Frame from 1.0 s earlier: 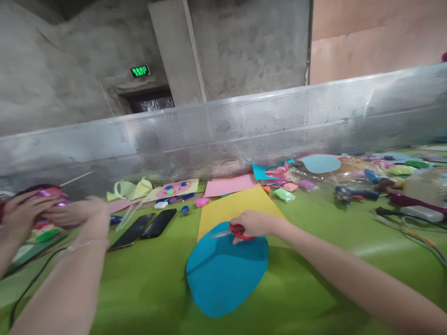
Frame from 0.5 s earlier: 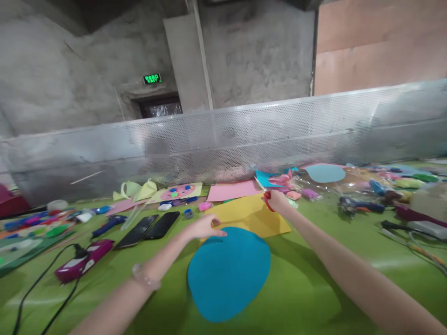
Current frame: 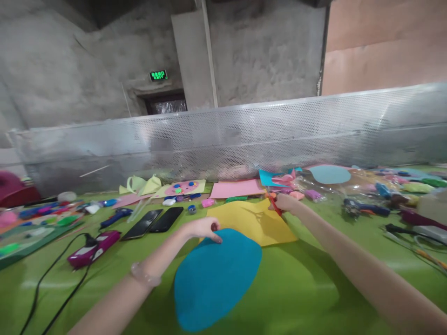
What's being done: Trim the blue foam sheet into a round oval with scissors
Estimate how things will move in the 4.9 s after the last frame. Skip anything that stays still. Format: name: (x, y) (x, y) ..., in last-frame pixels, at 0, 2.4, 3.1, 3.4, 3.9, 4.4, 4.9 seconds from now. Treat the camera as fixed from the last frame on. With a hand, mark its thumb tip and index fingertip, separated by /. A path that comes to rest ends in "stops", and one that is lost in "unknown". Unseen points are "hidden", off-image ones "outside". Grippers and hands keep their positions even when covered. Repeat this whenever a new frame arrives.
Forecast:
blue foam oval: (217, 276) (229, 226) (230, 202) stops
red-handled scissors: (273, 201) hidden (261, 199) (259, 199) (261, 201) stops
yellow foam sheet: (251, 221) (237, 240) stops
left hand: (223, 242)/(219, 231) (225, 204)/(227, 200) (216, 199)/(217, 197) (209, 191)/(209, 190) stops

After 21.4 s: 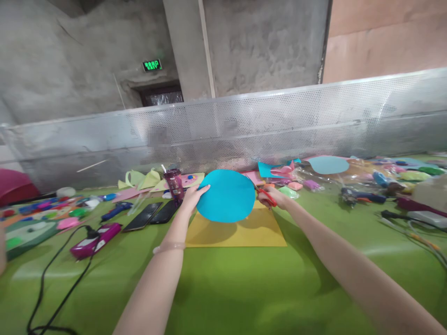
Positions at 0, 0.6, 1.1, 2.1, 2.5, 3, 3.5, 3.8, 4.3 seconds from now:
blue foam oval: (226, 195) (225, 197) (224, 197) (233, 192) (221, 195) (226, 207) (233, 190) (225, 185) (226, 183)
red-handled scissors: (264, 195) (264, 195) (264, 196) (263, 185) (262, 186) (259, 185) (267, 180) (267, 183) (261, 188)
right hand: (258, 198)/(267, 202) (259, 199)/(267, 203) (257, 199)/(265, 203) (252, 183)/(256, 186) (251, 191)/(258, 190) (250, 184)/(252, 185) (256, 178)/(260, 181) (259, 180)/(262, 185) (255, 190)/(259, 195)

